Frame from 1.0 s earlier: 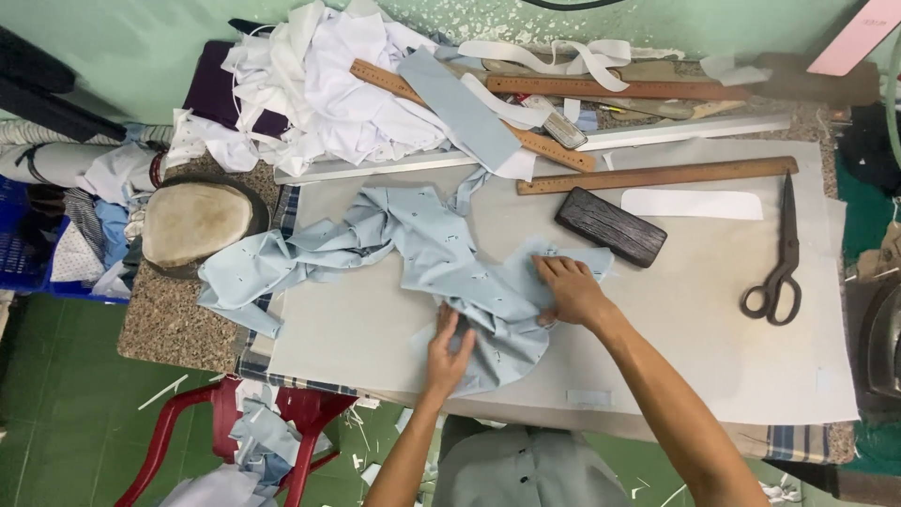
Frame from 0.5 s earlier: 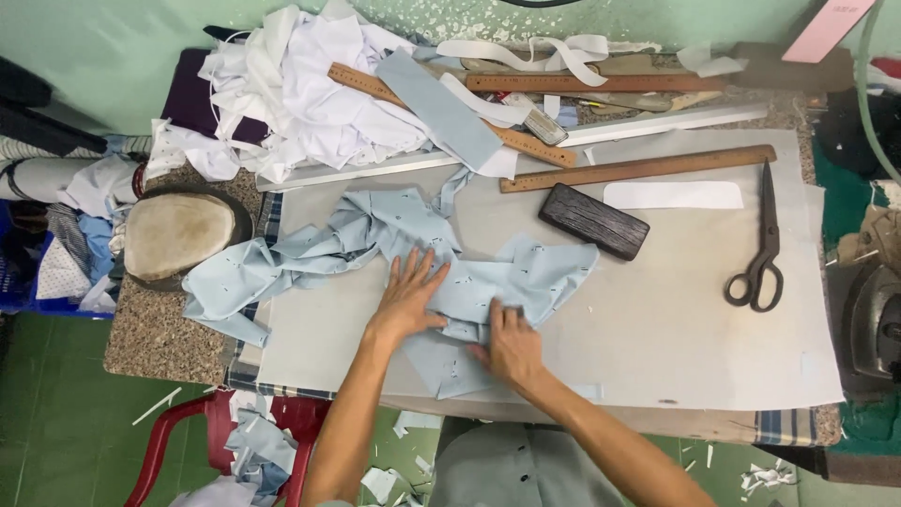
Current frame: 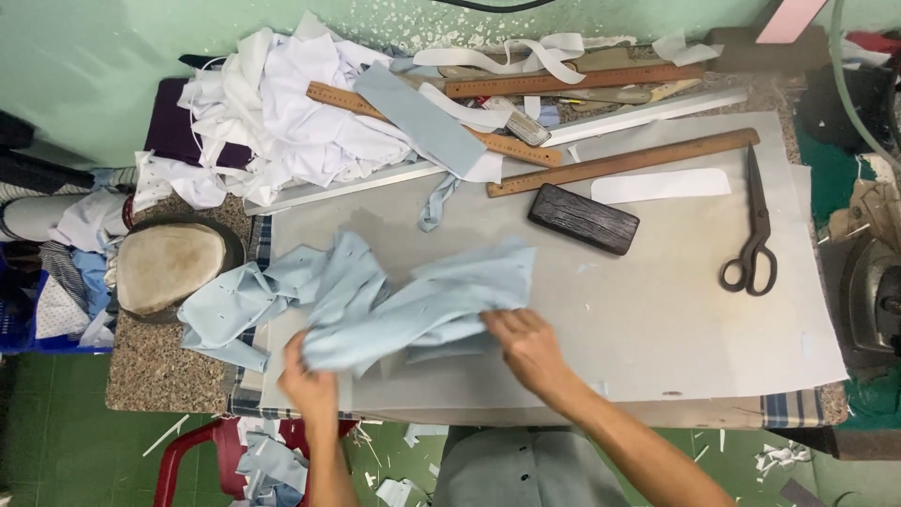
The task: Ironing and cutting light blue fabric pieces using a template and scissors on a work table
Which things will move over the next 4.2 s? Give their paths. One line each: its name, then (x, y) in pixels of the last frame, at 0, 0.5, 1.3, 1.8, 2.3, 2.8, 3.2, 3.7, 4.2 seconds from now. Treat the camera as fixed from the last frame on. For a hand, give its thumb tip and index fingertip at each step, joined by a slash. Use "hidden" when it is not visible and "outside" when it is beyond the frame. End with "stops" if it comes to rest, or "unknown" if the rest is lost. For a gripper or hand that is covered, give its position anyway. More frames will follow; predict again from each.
large light blue patterned fabric: (373, 303) (391, 267) (441, 248) (438, 279) (443, 263) (454, 261) (456, 270) stops
left hand: (327, 348)/(309, 330) (406, 221)/(372, 187) (461, 335)/(447, 303) (457, 341)/(448, 319) (456, 269)/(441, 249) (452, 277)/(440, 250) (442, 385)/(438, 324) (495, 343)/(479, 308) (445, 400)/(408, 379)
right hand: (520, 332)/(482, 313) (540, 274)/(537, 258) (629, 314)/(624, 326) (561, 327)/(560, 298) (545, 262)/(556, 229) (545, 339)/(541, 308) (635, 448)/(635, 416) (599, 321)/(599, 296) (660, 194)/(650, 172)

